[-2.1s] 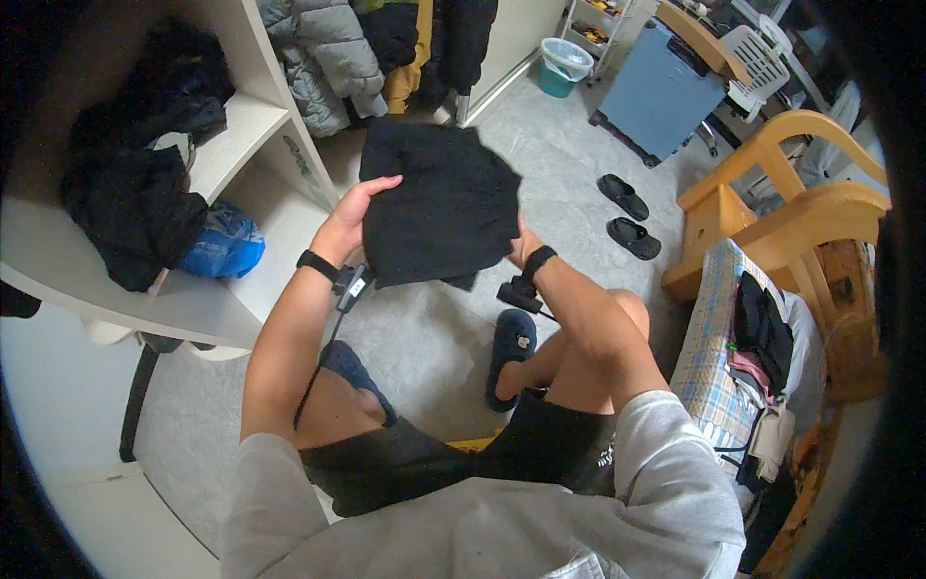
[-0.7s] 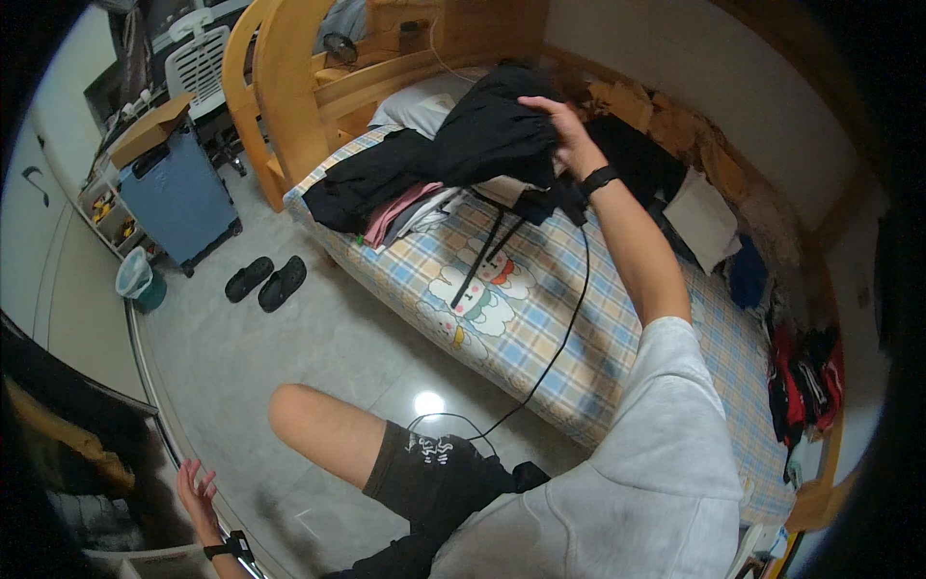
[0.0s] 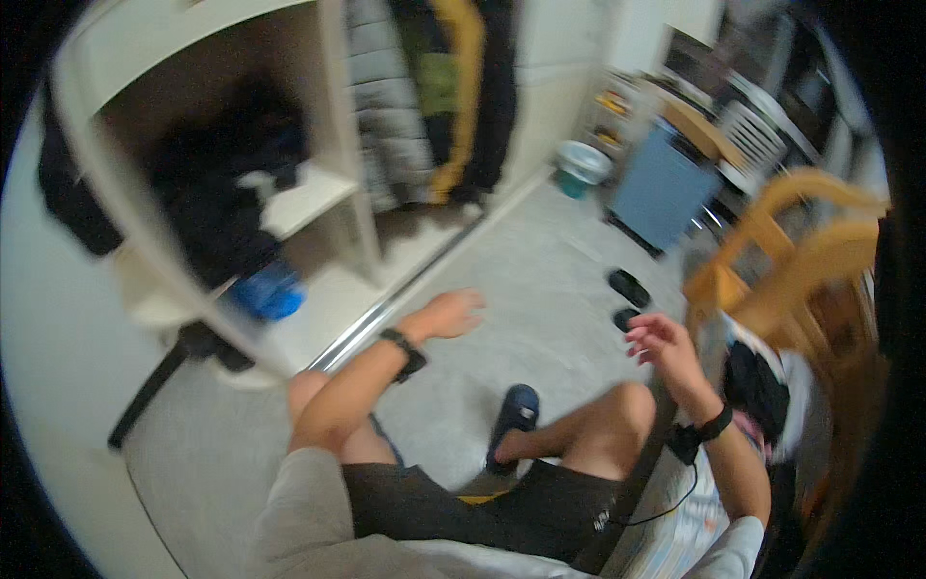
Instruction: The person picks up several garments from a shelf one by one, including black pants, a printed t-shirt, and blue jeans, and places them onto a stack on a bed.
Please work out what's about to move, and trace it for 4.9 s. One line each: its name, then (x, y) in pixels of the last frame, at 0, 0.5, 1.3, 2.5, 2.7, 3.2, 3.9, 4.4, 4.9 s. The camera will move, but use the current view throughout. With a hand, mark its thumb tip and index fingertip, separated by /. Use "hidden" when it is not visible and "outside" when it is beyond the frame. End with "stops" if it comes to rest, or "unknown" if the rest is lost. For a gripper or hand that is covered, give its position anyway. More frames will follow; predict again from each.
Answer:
black pants: (217, 229) (195, 222) (252, 238) (440, 283) (442, 289) (456, 260) (453, 263) (481, 285) (445, 332)
left hand: (473, 319)/(475, 307) (326, 326)/(331, 319) (300, 263)/(305, 255) (395, 306)/(405, 287) (396, 274)/(397, 275) (382, 286)/(381, 266) (297, 310)/(301, 304) (336, 312)/(362, 319) (373, 309)/(371, 311)
right hand: (636, 337)/(632, 326) (215, 267)/(207, 210) (310, 252)/(289, 235) (481, 233)/(466, 234) (475, 241)/(465, 243) (538, 227)/(526, 227) (593, 230)/(589, 229) (586, 211)/(577, 210) (511, 253)/(520, 235)

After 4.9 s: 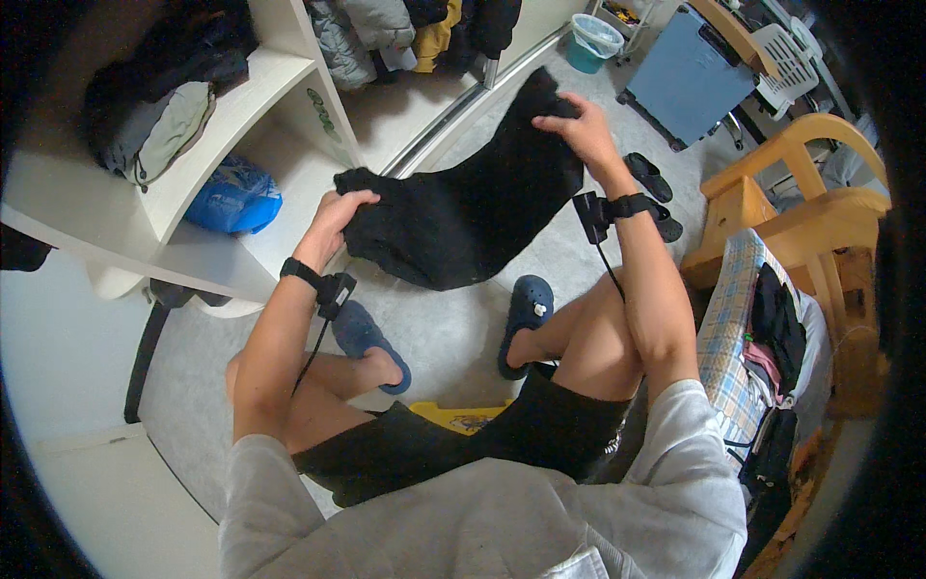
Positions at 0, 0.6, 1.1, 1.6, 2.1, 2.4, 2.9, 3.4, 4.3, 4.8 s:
black pants: (463, 214) (448, 186) (444, 116) (446, 159) (429, 173) (431, 196) (449, 148) (548, 168) (817, 402) (781, 439)
left hand: (375, 197)/(374, 198) (405, 109)/(436, 134) (381, 179)/(377, 194) (361, 190)/(367, 191) (368, 154)/(361, 154) (440, 145)/(430, 148) (406, 152)/(379, 153) (485, 162)/(490, 142) (448, 242)/(466, 218) (474, 247)/(491, 224)
right hand: (539, 122)/(550, 102) (432, 156)/(456, 118) (490, 71)/(479, 64) (542, 108)/(536, 105) (495, 144)/(513, 116) (435, 142)/(445, 151) (476, 125)/(482, 119) (565, 137)/(544, 142) (827, 422)/(818, 437) (787, 432)/(789, 434)

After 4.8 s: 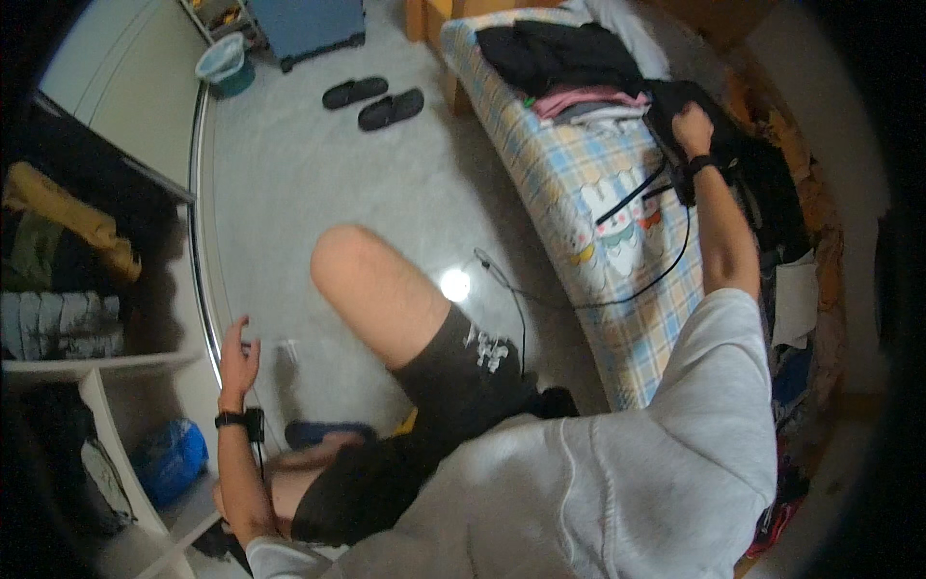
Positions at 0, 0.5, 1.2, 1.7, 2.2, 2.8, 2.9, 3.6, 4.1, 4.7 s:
bunch of dark clothes: (58, 413) (58, 413) (58, 413) (58, 413) (58, 413) (58, 413) (58, 413) (49, 419) (50, 416) (59, 433)
left hand: (254, 342)/(245, 316) (240, 358)/(229, 332) (229, 373)/(226, 363) (205, 392)/(201, 382) (193, 405)/(193, 403) (180, 404)/(179, 405) (181, 407)/(180, 407) (200, 387)/(199, 387) (191, 382)/(191, 382) (208, 381)/(206, 379)
right hand: (678, 112)/(684, 110) (462, 228)/(455, 215) (425, 215)/(415, 211) (101, 255)/(105, 250) (77, 457)/(78, 453) (112, 490)/(107, 495) (106, 488)/(98, 493) (78, 439)/(65, 431) (73, 429)/(66, 433) (77, 431)/(77, 435)

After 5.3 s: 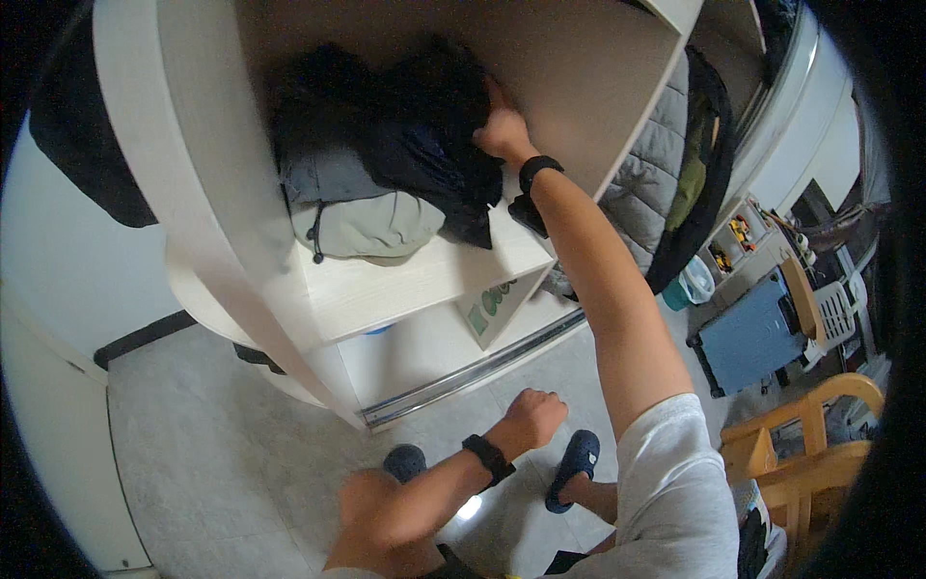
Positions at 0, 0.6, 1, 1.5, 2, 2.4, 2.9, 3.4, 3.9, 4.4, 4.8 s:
black printed t-shirt: hidden hidden (498, 155) (498, 155) (494, 163) (494, 181) (501, 165) (535, 177) (543, 185) (560, 181) (646, 288)
bunch of dark clothes: (431, 138) (434, 165) (402, 211) (407, 230) stops
left hand: (549, 419)/(549, 416) (557, 422)/(553, 416) (551, 439)/(551, 437) (546, 446)/(544, 440) (532, 439)/(533, 435) (531, 436)/(529, 433) (544, 432)/(550, 429) (538, 437)/(538, 434) (550, 446)/(547, 437) (566, 440)/(563, 423) (511, 289)/(551, 289)
right hand: (476, 125)/(488, 77) (483, 151)/(483, 127) (443, 237)/(443, 214) (465, 249)/(493, 194) (454, 204)/(503, 163) (526, 195)/(512, 183) (429, 197)/(484, 163) (525, 186)/(521, 187) (544, 189)/(533, 187) (556, 189)/(570, 176) (638, 264)/(628, 258)

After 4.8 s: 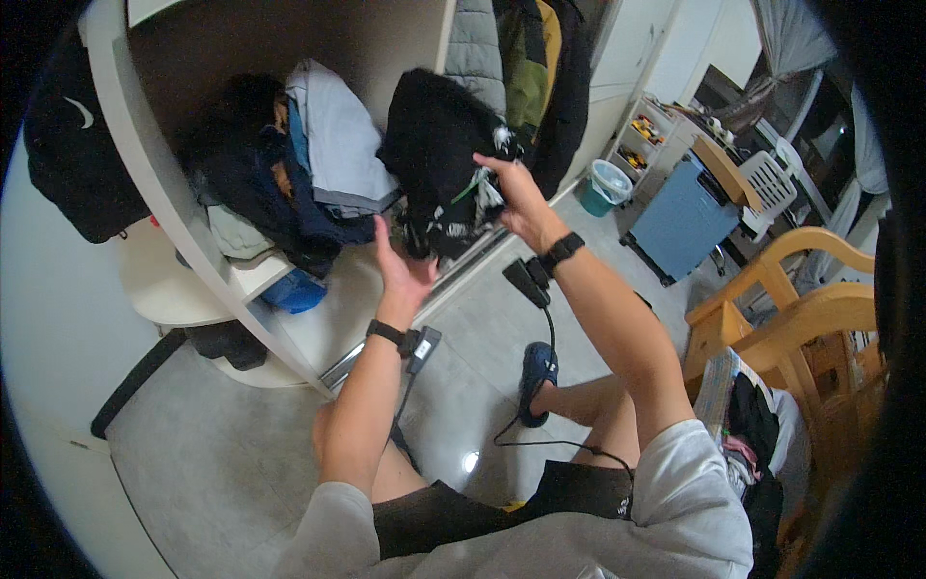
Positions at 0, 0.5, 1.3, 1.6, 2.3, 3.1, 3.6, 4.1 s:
black printed t-shirt: (446, 159) (561, 303) (768, 407) (783, 472) (760, 493) stops
light gray garment: (340, 142) (340, 142) (340, 142) (340, 142) (340, 142) (276, 130) (308, 116) (426, 163)
left hand: (378, 215)/(418, 208) (506, 278)/(497, 253) (518, 290)/(525, 291) (501, 314)/(500, 319) (494, 353)/(495, 352) (432, 350)/(435, 345) (430, 354)/(432, 344) (383, 242)/(413, 250)
right hand: (475, 157)/(467, 157) (606, 253)/(580, 264) (783, 391)/(779, 384) (789, 491)/(784, 494) (676, 356)/(670, 357) (265, 134)/(292, 97) (325, 92)/(323, 103) (491, 126)/(462, 139)

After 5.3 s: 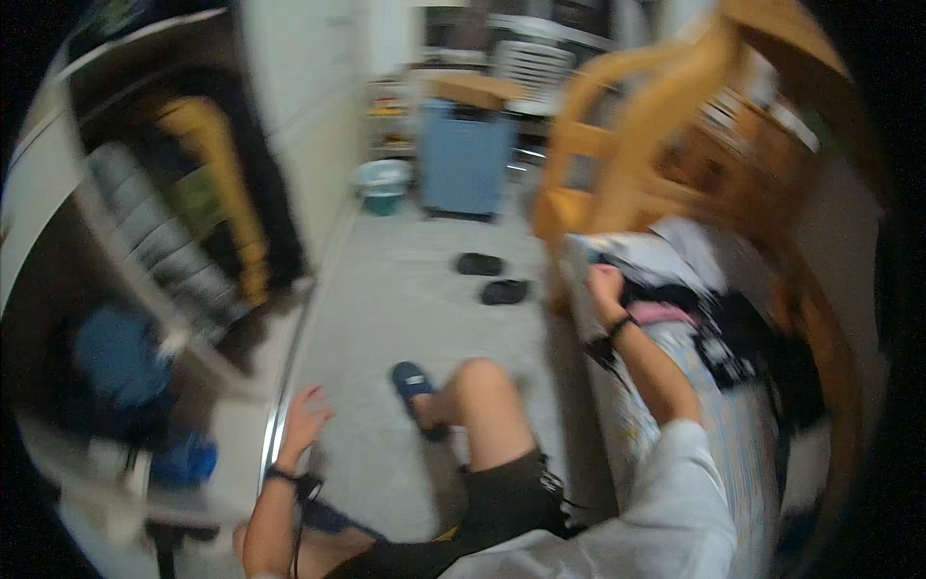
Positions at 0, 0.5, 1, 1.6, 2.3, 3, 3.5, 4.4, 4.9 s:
light gray garment: (644, 263) (578, 340) hidden hidden hidden hidden hidden hidden hidden
blue jeans: (119, 355) (119, 355) (106, 342) (119, 341) (127, 329) (172, 331) (260, 363) (292, 437) (295, 412)
left hand: (332, 408)/(322, 385) (294, 425)/(282, 397) (266, 436)/(258, 414) (266, 430)/(258, 411) (268, 422)/(259, 404) (206, 371)/(209, 363) (230, 371)/(226, 356) (297, 404)/(291, 403) (287, 424)/(281, 413)
right hand: (595, 268)/(597, 271) (171, 334)/(172, 327) (148, 374)/(124, 348) (153, 339)/(151, 342) (147, 330)/(150, 323) (181, 285)/(173, 278) (288, 315)/(277, 305) (310, 395)/(295, 387) (304, 384)/(302, 380)

